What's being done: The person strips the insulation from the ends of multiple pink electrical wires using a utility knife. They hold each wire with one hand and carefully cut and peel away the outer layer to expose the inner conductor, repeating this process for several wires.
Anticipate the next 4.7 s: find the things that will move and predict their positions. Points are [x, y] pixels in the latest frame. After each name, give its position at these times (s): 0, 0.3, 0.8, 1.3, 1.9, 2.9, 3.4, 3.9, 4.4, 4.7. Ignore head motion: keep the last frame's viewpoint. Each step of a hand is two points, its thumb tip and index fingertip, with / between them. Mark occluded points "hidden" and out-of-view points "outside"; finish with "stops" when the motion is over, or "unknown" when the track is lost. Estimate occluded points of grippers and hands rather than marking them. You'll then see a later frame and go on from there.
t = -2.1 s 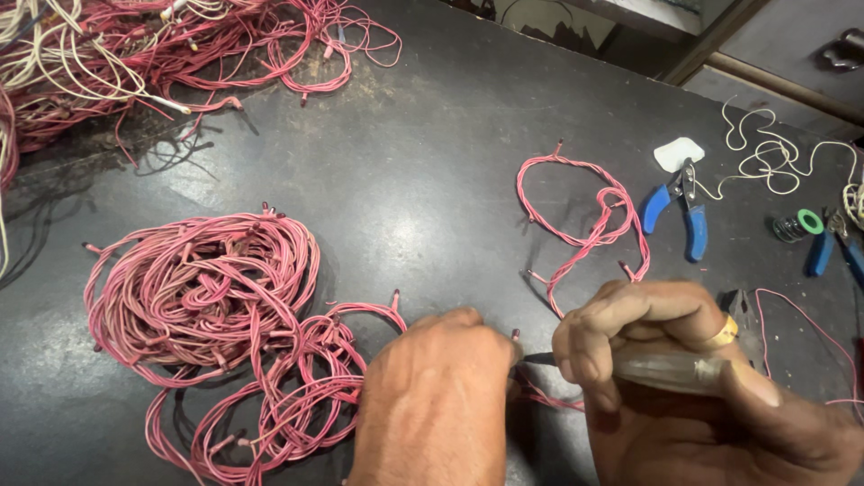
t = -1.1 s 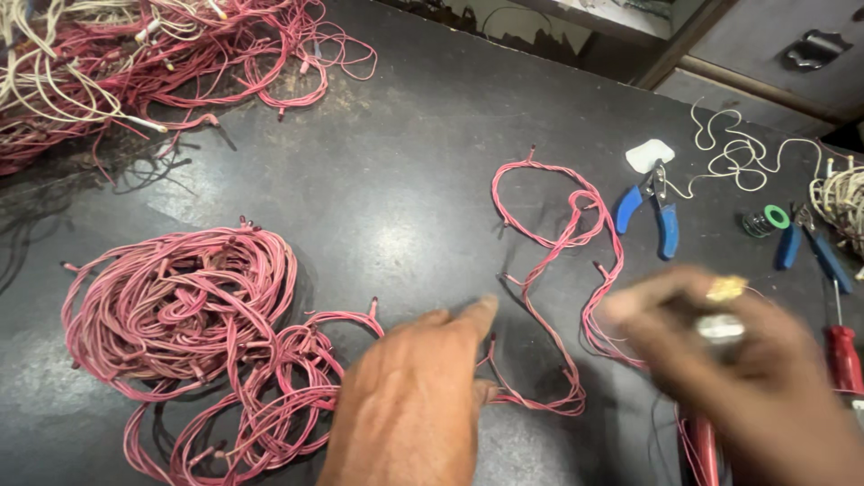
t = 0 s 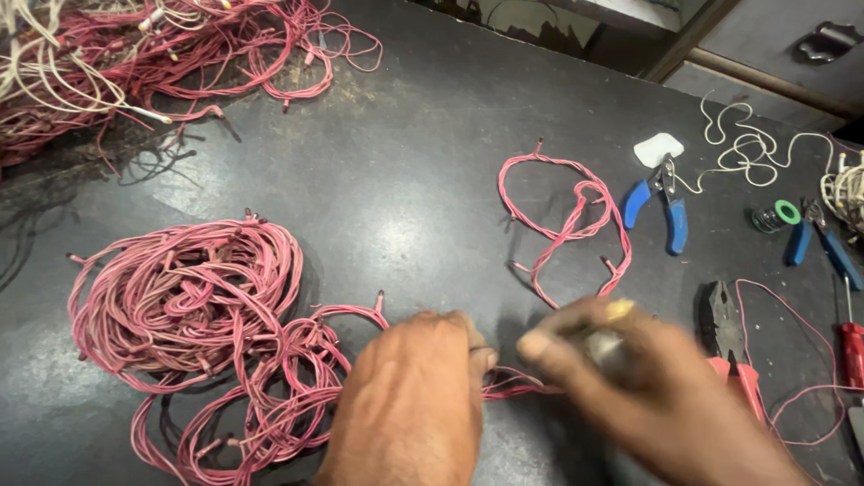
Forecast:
clear-handled tester screwdriver: [605, 348] [756, 328] [663, 341] [660, 341] [658, 343] [636, 332] [830, 330] [787, 333] [610, 381] [619, 372]
pink twisted string-light wire: [497, 383] [501, 384] [502, 385] [503, 386] [505, 386] [508, 384] [503, 382] [495, 376] [495, 370] [502, 364]
left hand: [487, 353]/[469, 360] [488, 356]/[469, 365] [489, 353]/[465, 363] [488, 358]/[471, 362] [488, 359]/[469, 362] [489, 362]/[471, 358] [465, 359]/[468, 359] [478, 349]/[464, 351] [495, 329]/[472, 336] [424, 283]/[397, 325]
right hand: [549, 357]/[546, 336] [851, 274]/[753, 322] [779, 338]/[671, 347] [778, 334]/[665, 346] [772, 336]/[664, 347] [751, 309]/[625, 312] outside/[856, 307] outside/[797, 305] [546, 396]/[537, 379] [561, 383]/[559, 372]

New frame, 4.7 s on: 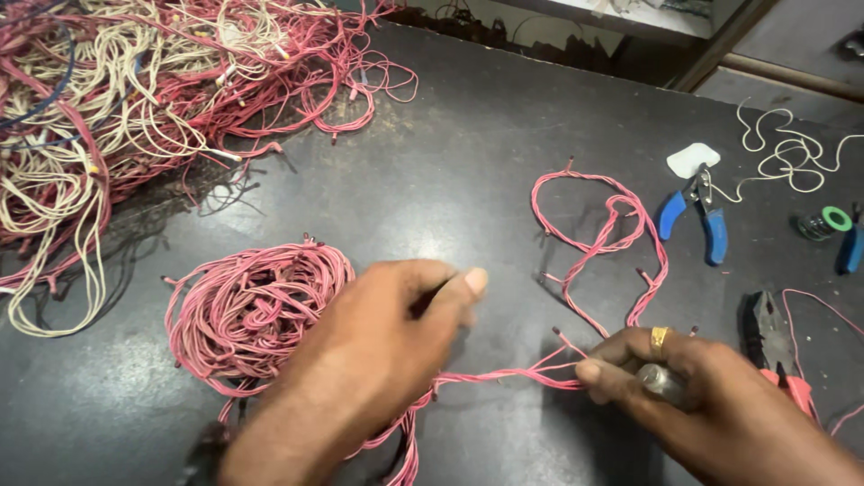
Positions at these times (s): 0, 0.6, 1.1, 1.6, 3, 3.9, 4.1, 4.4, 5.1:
clear-handled tester screwdriver: [659, 381] [716, 355] [598, 377] [585, 375] [674, 353] [666, 353] stops
pink twisted string-light wire: [540, 373] [535, 356] [514, 364] [509, 368] [524, 379] stops
left hand: [465, 296]/[441, 335] [504, 357]/[482, 351] [518, 329]/[514, 332] [509, 332]/[491, 331] [500, 357]/[503, 346] [503, 357]/[503, 346] [504, 358]/[504, 349] stops
right hand: [600, 390]/[597, 381] [638, 347]/[646, 341] [560, 392]/[541, 360] [547, 396]/[555, 373] [794, 351]/[692, 358] [780, 353]/[678, 353] [772, 355]/[668, 346] [792, 354]/[686, 352] [781, 357]/[675, 356]

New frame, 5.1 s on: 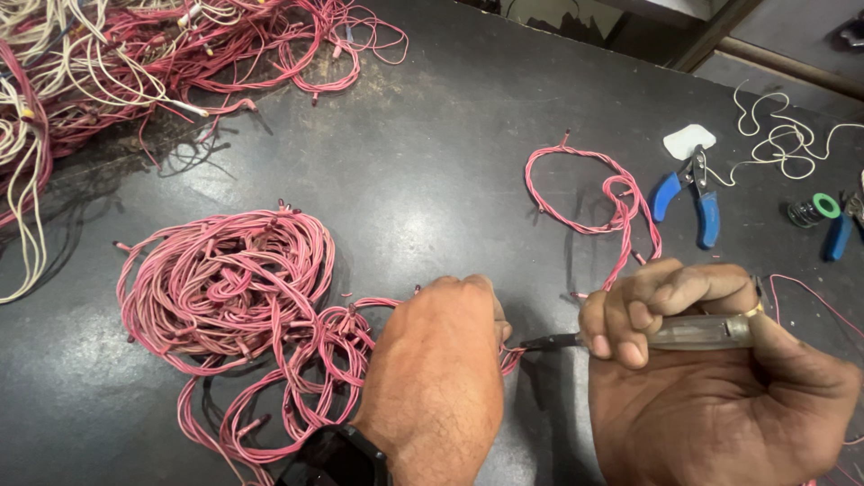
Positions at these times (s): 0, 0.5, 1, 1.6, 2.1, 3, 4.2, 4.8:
clear-handled tester screwdriver: [661, 333] [650, 329] [643, 323] [640, 327] [649, 321] [656, 320] [694, 317] [689, 319]
pink twisted string-light wire: [510, 359] [510, 360] [511, 358] [509, 358] [510, 354] [509, 345] [522, 346] [522, 345]
left hand: [495, 337]/[486, 331] [490, 339]/[488, 329] [486, 335]/[488, 326] [478, 344]/[484, 331] [476, 342]/[492, 321] [491, 334]/[482, 309] [500, 329]/[493, 310] [500, 330]/[492, 308]
right hand: [782, 338]/[672, 336] [776, 324]/[659, 311] [772, 306]/[648, 291] [772, 308]/[642, 290] [772, 310]/[672, 301] [783, 309]/[692, 296] [829, 304]/[757, 292] [830, 305]/[749, 280]

